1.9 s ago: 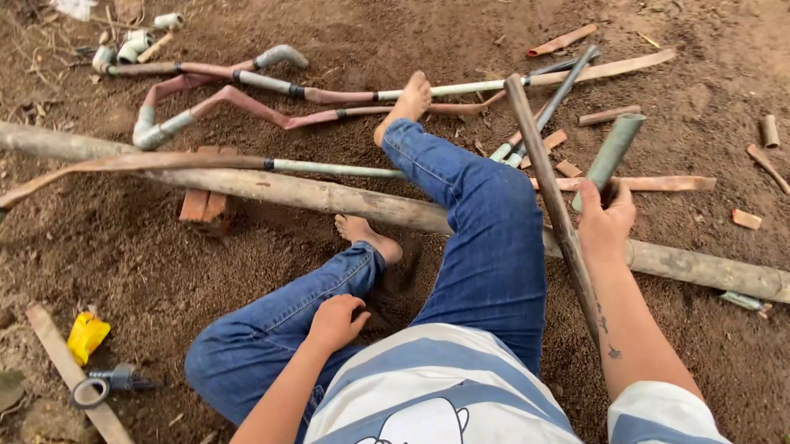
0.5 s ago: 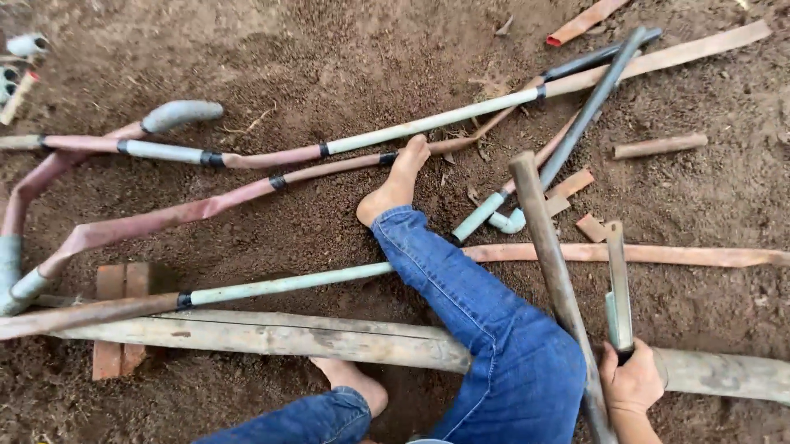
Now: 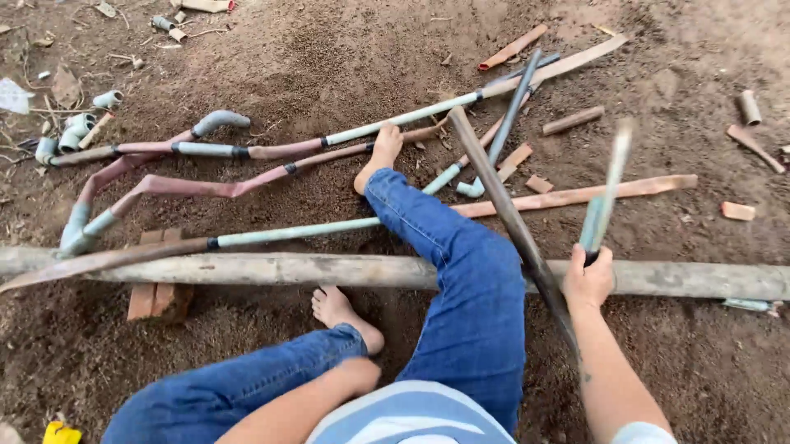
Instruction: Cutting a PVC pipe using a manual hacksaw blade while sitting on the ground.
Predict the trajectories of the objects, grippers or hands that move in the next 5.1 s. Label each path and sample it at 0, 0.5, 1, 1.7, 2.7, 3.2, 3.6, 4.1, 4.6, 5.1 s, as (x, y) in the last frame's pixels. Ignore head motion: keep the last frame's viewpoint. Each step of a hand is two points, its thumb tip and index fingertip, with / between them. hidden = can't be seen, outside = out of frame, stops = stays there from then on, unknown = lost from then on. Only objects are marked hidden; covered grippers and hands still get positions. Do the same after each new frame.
short pale green PVC pipe: (592, 227) outside (663, 383) (494, 353) (412, 352) (414, 331) stops
hacksaw blade: (610, 191) outside (773, 328) (502, 298) (450, 295) (400, 328) (400, 321) (400, 319) (394, 311) (394, 314)
left hand: (388, 371)/(381, 355) (387, 321)/(371, 320) (349, 380)/(342, 376) (357, 379)/(347, 345) (401, 357)/(391, 338) (397, 344)/(391, 335) (391, 349)/(384, 335) (404, 346)/(384, 337) stops
right hand: (578, 246)/(599, 247) outside (648, 423)/(627, 399) (501, 379)/(489, 364) (456, 373)/(468, 349) (438, 394)/(436, 362) (443, 395)/(436, 356) (448, 393)/(434, 356) (440, 382)/(428, 347) (440, 389)/(428, 353)

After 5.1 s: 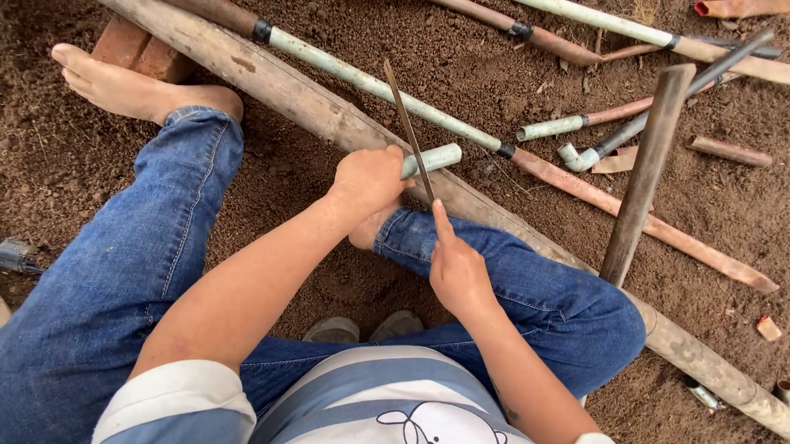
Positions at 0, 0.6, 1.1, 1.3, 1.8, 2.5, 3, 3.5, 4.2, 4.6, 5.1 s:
hacksaw blade: (413, 142) (417, 154) (414, 138) (416, 146) (420, 153) (414, 131) (413, 127) (416, 125) (424, 160) (427, 166) (427, 167)
right hand: (443, 243)/(440, 202) (449, 253)/(447, 212) (445, 237)/(442, 198) (445, 247)/(443, 204) (448, 252)/(446, 211) (444, 230)/(443, 189) (444, 226)/(444, 185) (443, 223)/(442, 180) (447, 256)/(448, 215) (449, 264)/(450, 223) (449, 264)/(450, 222)

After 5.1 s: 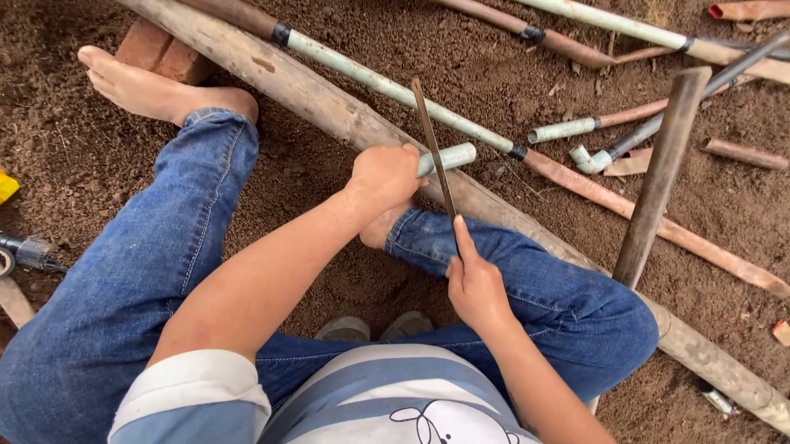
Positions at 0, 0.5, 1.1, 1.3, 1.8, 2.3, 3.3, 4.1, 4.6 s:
hacksaw blade: (437, 163) (438, 157) (429, 123) (433, 143) (437, 159) (438, 161) (441, 163) (431, 132) (433, 133)
right hand: (459, 259)/(461, 218) (459, 253)/(461, 210) (456, 222)/(457, 179) (457, 243)/(457, 197) (459, 255)/(460, 211) (458, 258)/(461, 215) (461, 260)/(464, 217) (456, 231)/(456, 187) (457, 233)/(458, 189)

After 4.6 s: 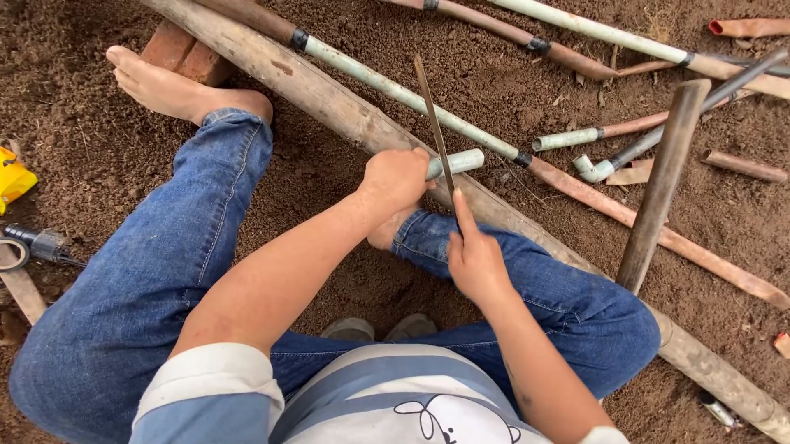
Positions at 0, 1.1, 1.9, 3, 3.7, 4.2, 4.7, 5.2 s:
hacksaw blade: (439, 139) (447, 167) (436, 131) (449, 162) (447, 136) (447, 148) (446, 133) (444, 129)
left hand: (420, 183)/(412, 168) (419, 182)/(411, 169) (423, 182)/(408, 165) (419, 184)/(418, 169) (416, 171)/(417, 166) (414, 174)/(418, 172) (435, 178)/(420, 170) (417, 174)/(415, 163)
right hand: (462, 236)/(463, 193) (465, 264)/(469, 221) (453, 219)/(457, 175) (471, 247)/(472, 210) (466, 228)/(468, 186) (467, 239)/(469, 194) (464, 231)/(467, 184) (463, 227)/(466, 180)

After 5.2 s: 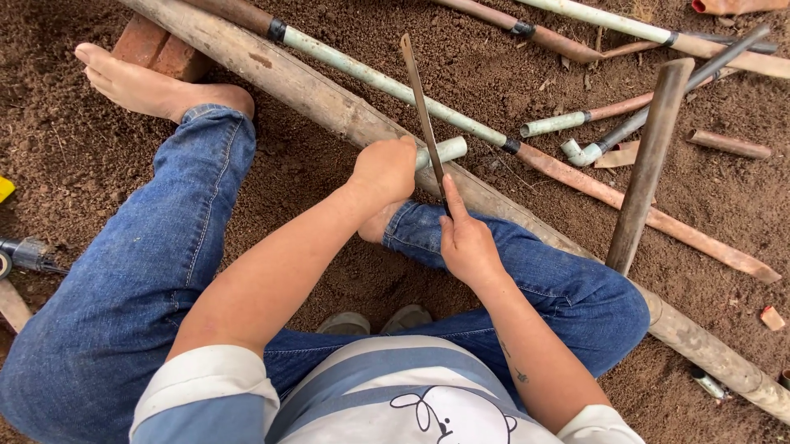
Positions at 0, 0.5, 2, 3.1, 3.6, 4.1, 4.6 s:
hacksaw blade: (426, 123) (427, 129) (422, 114) (433, 147) stops
right hand: (448, 220)/(450, 174) (450, 224)/(448, 183) (445, 209)/(445, 166) (453, 240)/(454, 201) (453, 246)/(455, 207) stops

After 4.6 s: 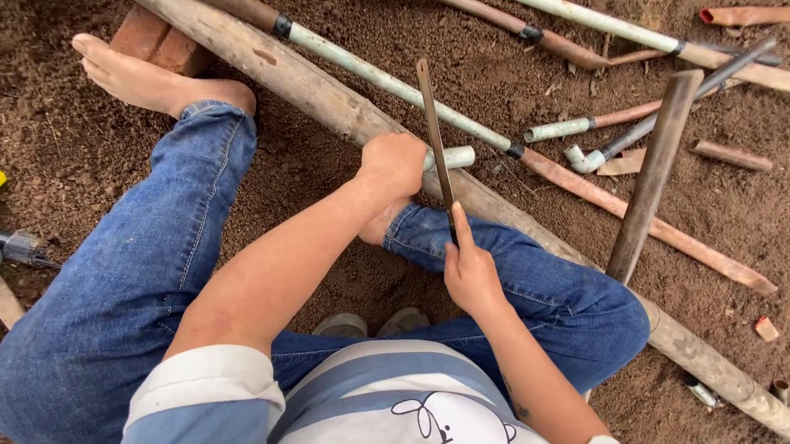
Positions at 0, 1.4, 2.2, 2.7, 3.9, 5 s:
hacksaw blade: (438, 150) (433, 136) (428, 107) (431, 106) (429, 142) (441, 123)
left hand: (406, 166)/(404, 170) (405, 166)/(403, 168) (403, 163)/(401, 162) (404, 160)/(400, 167) (404, 158)/(394, 157) (499, 404)/(432, 387)
right hand: (455, 247)/(459, 206) (448, 234)/(452, 194) (443, 202)/(446, 161) (444, 204)/(448, 162) (440, 233)/(442, 193) (455, 227)/(462, 180)

